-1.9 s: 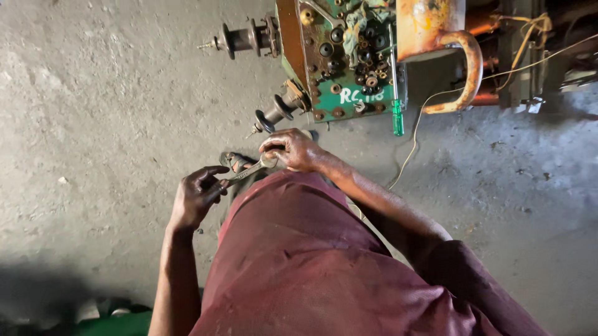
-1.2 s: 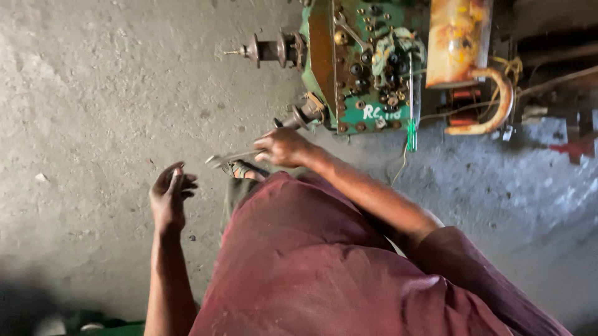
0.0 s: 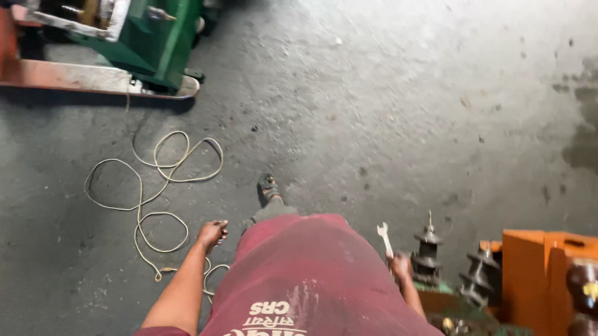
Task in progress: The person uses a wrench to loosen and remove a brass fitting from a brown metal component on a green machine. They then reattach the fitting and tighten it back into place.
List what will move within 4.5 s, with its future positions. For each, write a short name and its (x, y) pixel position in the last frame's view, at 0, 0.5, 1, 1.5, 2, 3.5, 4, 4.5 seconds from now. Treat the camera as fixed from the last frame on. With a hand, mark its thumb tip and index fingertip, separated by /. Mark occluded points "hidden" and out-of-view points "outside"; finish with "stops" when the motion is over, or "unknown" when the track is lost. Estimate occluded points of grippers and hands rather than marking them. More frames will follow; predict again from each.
steel open-ended wrench: (389, 247) (370, 200) (361, 116) (353, 32) (320, 66) (95, 14) (56, 20) (9, 19)
left hand: (232, 215)/(233, 218) (194, 170)/(197, 176) (202, 167)/(206, 173) (228, 191)/(234, 195) (220, 187)/(228, 190) (83, 189)/(93, 191) (48, 195)/(55, 197) outside
right hand: (378, 241)/(386, 251) (360, 194)/(366, 204) (358, 145)/(367, 153) (342, 34)/(347, 41) (311, 70)/(321, 71) (93, 15)/(106, 18) (58, 22)/(74, 28) (5, 23)/(17, 18)

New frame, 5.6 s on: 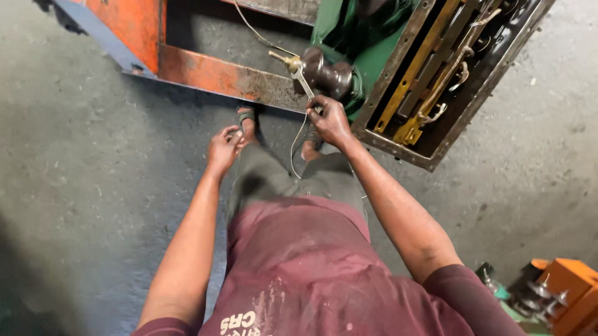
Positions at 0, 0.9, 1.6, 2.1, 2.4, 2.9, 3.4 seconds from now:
steel open-ended wrench: (307, 90) (306, 94) (309, 105) (306, 108) (301, 105) (290, 83) outside
left hand: (246, 125)/(244, 118) (275, 93)/(274, 77) (298, 101)/(300, 87) (298, 101)/(300, 88) (292, 100)/(295, 89) (269, 103)/(271, 91) (249, 91)/(246, 85)
right hand: (303, 106)/(305, 102) (307, 110)/(312, 103) (317, 123)/(318, 119) (310, 124)/(316, 117) (301, 119)/(310, 112) (281, 101)/(288, 99) outside

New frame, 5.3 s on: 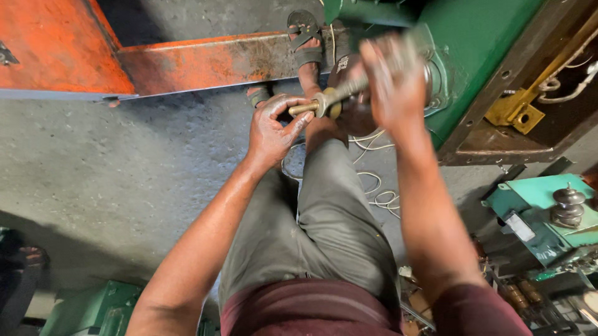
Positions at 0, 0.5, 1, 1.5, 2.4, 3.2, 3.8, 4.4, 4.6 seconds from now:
steel open-ended wrench: (360, 82) (425, 46) (371, 55) (355, 60) (343, 63) (353, 63) (355, 63) (350, 59) (349, 58)
small brass nut: (320, 105) (320, 107) (309, 96) (294, 93) (268, 87) (287, 88) (294, 92) (283, 95) (279, 93)
left hand: (312, 114)/(307, 102) (319, 116)/(312, 102) (308, 90)/(299, 94) (290, 92)/(283, 77) (271, 94)/(267, 77) (293, 63)/(287, 68) (298, 53)/(289, 59) (270, 56)/(268, 47) (267, 65)/(273, 66)
right hand: (363, 48)/(361, 59) (416, 38)/(403, 55) (364, 55)/(373, 53) (326, 44)/(340, 21) (328, 48)/(337, 29) (329, 43)/(342, 25) (340, 40)/(349, 25) (335, 41)/(345, 34) (334, 43)/(344, 36)

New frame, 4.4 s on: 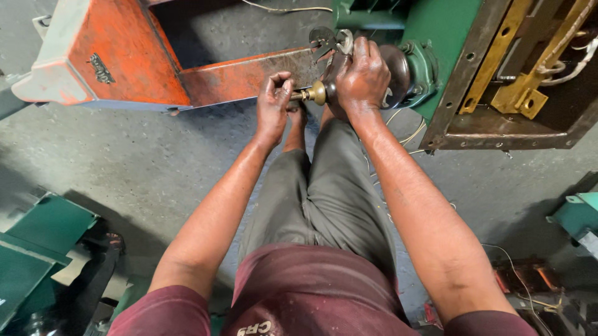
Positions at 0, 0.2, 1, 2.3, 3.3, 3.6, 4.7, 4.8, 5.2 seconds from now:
steel open-ended wrench: (361, 63) (359, 63) (359, 66) (362, 69) (355, 64) (354, 64) (349, 64) stops
small brass nut: (305, 94) (303, 94) (303, 94) (300, 94) (301, 88) (305, 89) (292, 90) stops
left hand: (294, 65)/(293, 59) (293, 73)/(298, 74) (282, 82)/(289, 74) (290, 83)/(297, 78) (300, 65)/(298, 67) (303, 83)/(302, 80) (300, 97)/(293, 73) (301, 91)/(293, 69) (293, 86)/(296, 66)
right hand: (347, 51)/(355, 44) (347, 52)/(354, 46) (344, 53)/(350, 48) (344, 54)/(358, 35) (339, 52)/(348, 39) (337, 53)/(344, 39) stops

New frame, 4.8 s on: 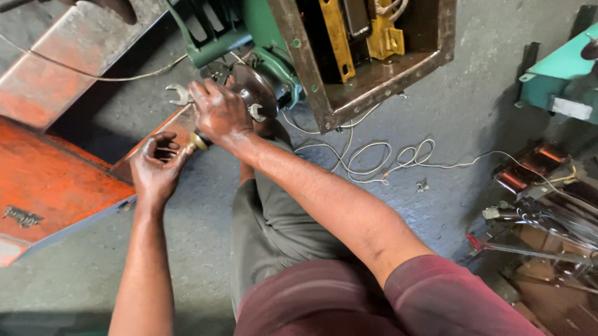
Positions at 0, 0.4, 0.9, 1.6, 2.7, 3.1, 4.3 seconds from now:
small brass nut: (186, 150) (183, 152) (179, 153) (170, 158) (167, 162) (167, 160) (163, 163)
left hand: (192, 148)/(173, 133) (183, 148)/(173, 131) (183, 156)/(174, 129) (168, 162)/(167, 140) (168, 151)/(165, 144) (173, 156)/(168, 147) (158, 156)/(154, 151)

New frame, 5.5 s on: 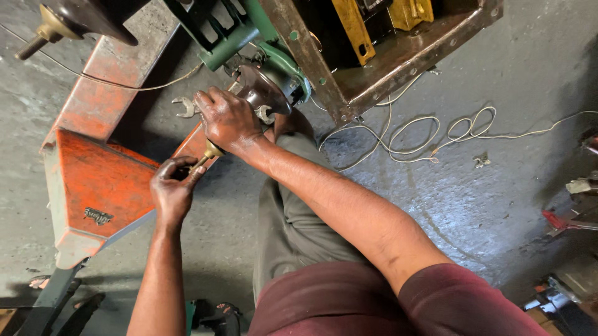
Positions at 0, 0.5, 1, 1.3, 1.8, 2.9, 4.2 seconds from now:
left hand: (200, 167)/(193, 162) (180, 165)/(177, 166) (188, 166)/(183, 165) (186, 168)/(182, 168) (185, 156)/(195, 161) (149, 133)/(175, 105) (200, 152)/(194, 148)
right hand: (201, 110)/(198, 95) (204, 110)/(199, 99) (202, 108)/(197, 94) (205, 110)/(198, 93) (209, 109)/(205, 92) (214, 111)/(204, 89) (198, 106)/(191, 92)

